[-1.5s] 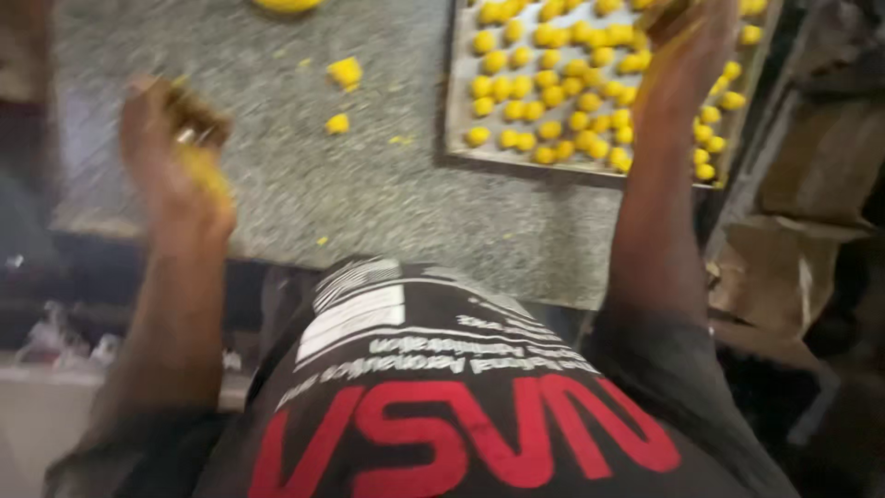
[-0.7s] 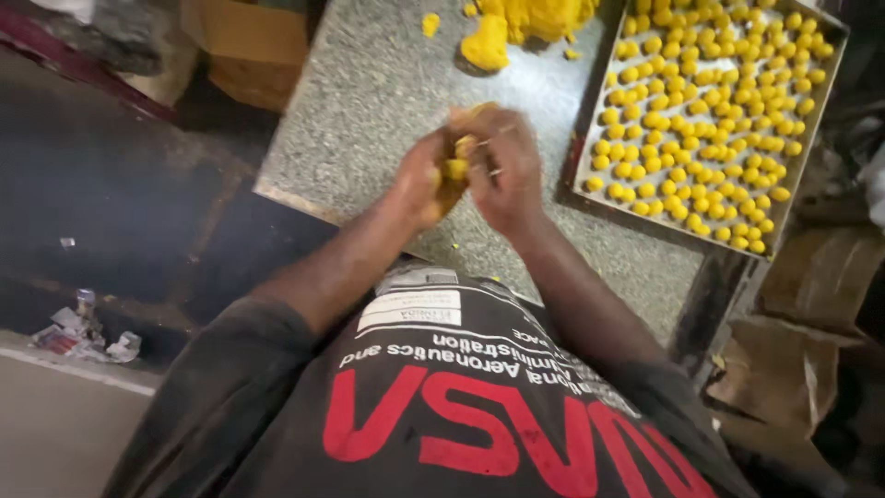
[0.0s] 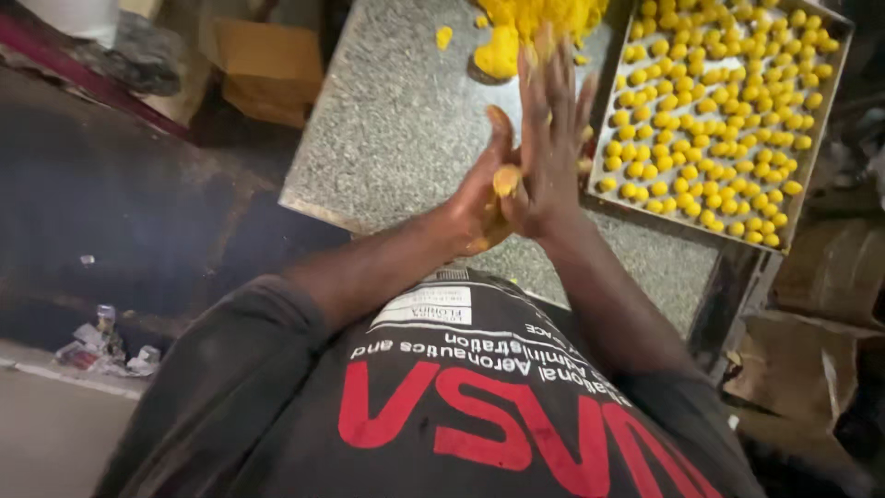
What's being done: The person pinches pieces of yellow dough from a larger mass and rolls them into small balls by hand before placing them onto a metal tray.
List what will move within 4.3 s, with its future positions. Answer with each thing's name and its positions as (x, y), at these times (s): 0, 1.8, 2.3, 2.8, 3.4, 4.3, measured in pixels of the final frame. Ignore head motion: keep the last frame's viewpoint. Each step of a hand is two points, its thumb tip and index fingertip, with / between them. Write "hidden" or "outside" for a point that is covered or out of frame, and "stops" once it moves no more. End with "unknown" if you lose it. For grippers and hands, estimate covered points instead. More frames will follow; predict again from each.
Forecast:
oblong yellow dough piece: (444, 37) (444, 37) hidden hidden hidden (524, 196)
left hand: (482, 123)/(542, 112) (434, 99)/(447, 116) (389, 97)/(406, 111) (358, 113)/(375, 125) (372, 91)/(415, 94) (520, 115)/(581, 125)

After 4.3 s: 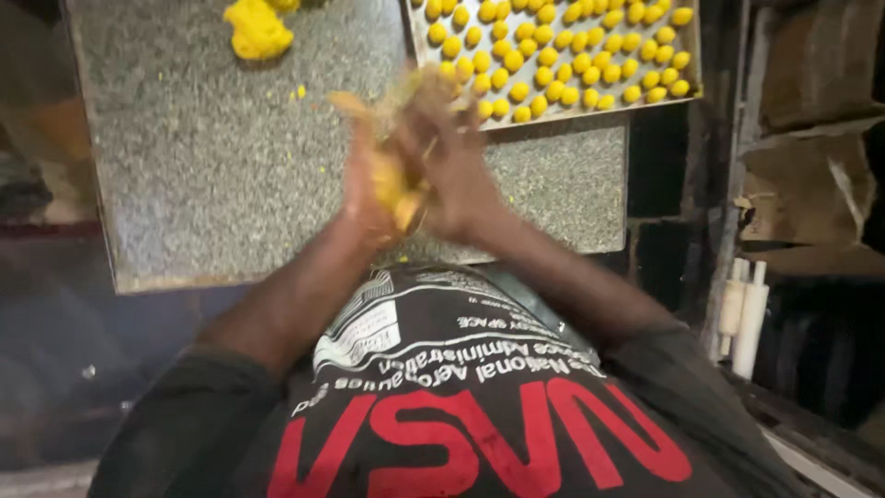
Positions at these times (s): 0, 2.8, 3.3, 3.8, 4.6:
left hand: (340, 98)/(428, 68) (166, 220)/(198, 220) (195, 154)/(224, 158) (199, 165)/(227, 165) (201, 153)/(234, 162)

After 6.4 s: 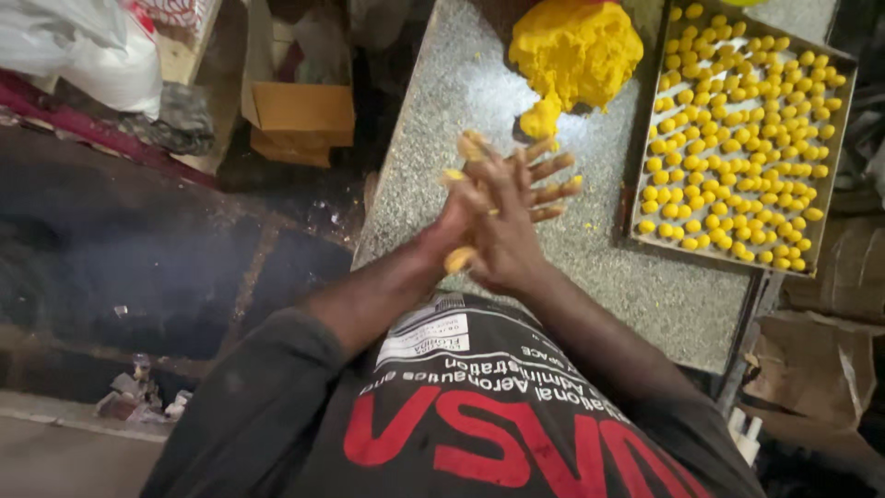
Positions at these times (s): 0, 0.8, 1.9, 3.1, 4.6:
left hand: (473, 138)/(548, 144) (499, 223)/(509, 222) (453, 142)/(520, 125) (479, 140)/(549, 137) (481, 206)/(490, 206)
right hand: (467, 228)/(461, 175) (499, 235)/(496, 215) (452, 235)/(438, 171) (492, 217)/(502, 133) (498, 216)/(498, 206)

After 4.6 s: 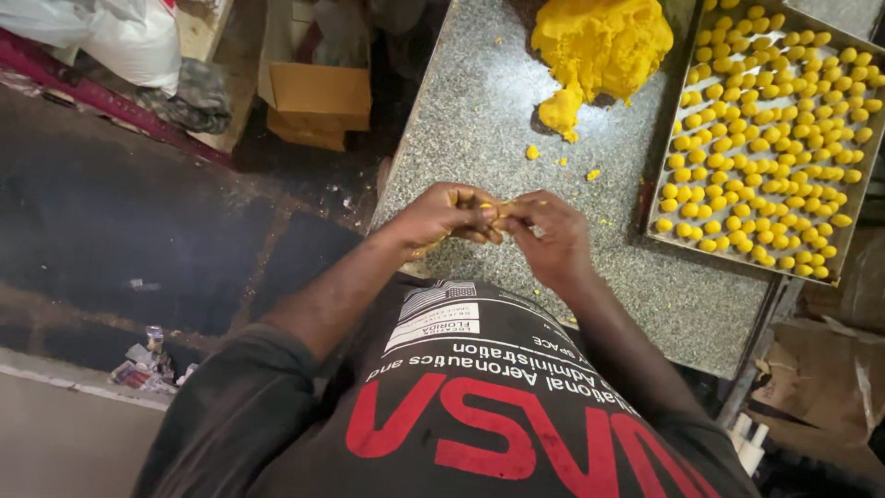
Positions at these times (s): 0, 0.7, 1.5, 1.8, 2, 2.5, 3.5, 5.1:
yellow dough ball: (495, 212) (479, 182) (487, 196) hidden hidden hidden (517, 179) hidden
left hand: (489, 209)/(498, 209) (470, 180)/(486, 173) (489, 167)/(513, 160) (470, 127)/(550, 114) (504, 140)/(573, 128) (503, 120)/(578, 122) (466, 95)/(516, 88) (323, 203)/(333, 202)
right hand: (506, 219)/(506, 210) (485, 197)/(488, 178) (537, 171)/(546, 147) (469, 241)/(464, 171) (487, 216)/(473, 156) (524, 217)/(519, 153) (556, 177)/(522, 142) unknown

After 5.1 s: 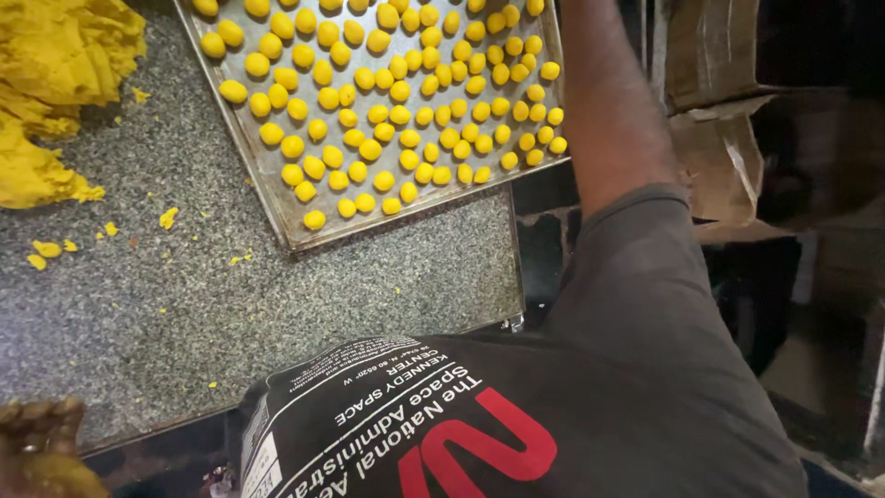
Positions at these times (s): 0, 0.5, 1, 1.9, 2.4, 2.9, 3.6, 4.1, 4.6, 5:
yellow dough ball: hidden hidden hidden (120, 193) (164, 265) (176, 308) (109, 337) hidden hidden hidden
left hand: (7, 441)/(28, 421) outside outside outside/(26, 346) (2, 330)/(40, 313) (162, 309)/(176, 295) (67, 336)/(84, 308) (1, 386)/(106, 289) outside/(8, 296) outside/(33, 263)

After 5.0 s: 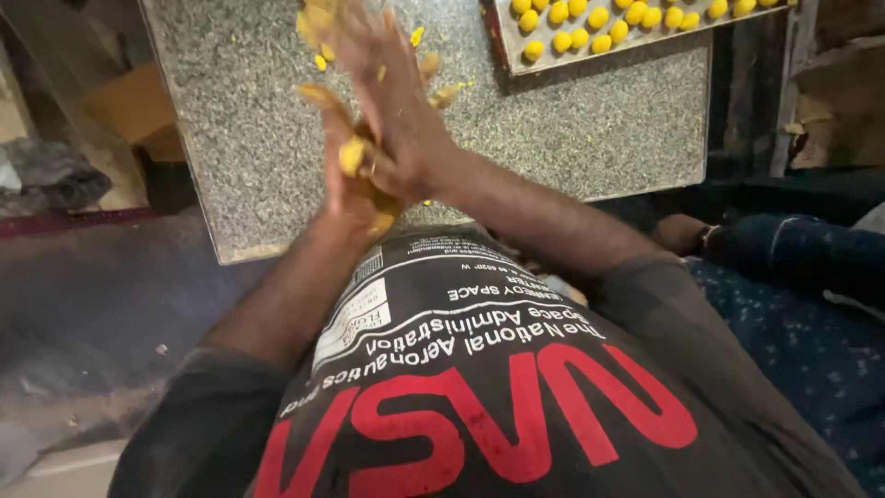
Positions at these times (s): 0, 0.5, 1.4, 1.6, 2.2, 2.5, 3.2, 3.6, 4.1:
left hand: (296, 105)/(354, 45) (257, 71)/(309, 63) (291, 59)/outside (310, 61)/outside (332, 56)/(425, 14) (307, 60)/(413, 9) (335, 15)/(384, 21) (187, 96)/(226, 96) (253, 117)/(286, 122)
right hand: (329, 140)/(331, 58) (421, 10)/outside (347, 153)/(323, 54) (346, 156)/(320, 61) (365, 160)/(330, 44) (367, 187)/(357, 97) (555, 7)/outside outside (345, 84)/(339, 54)

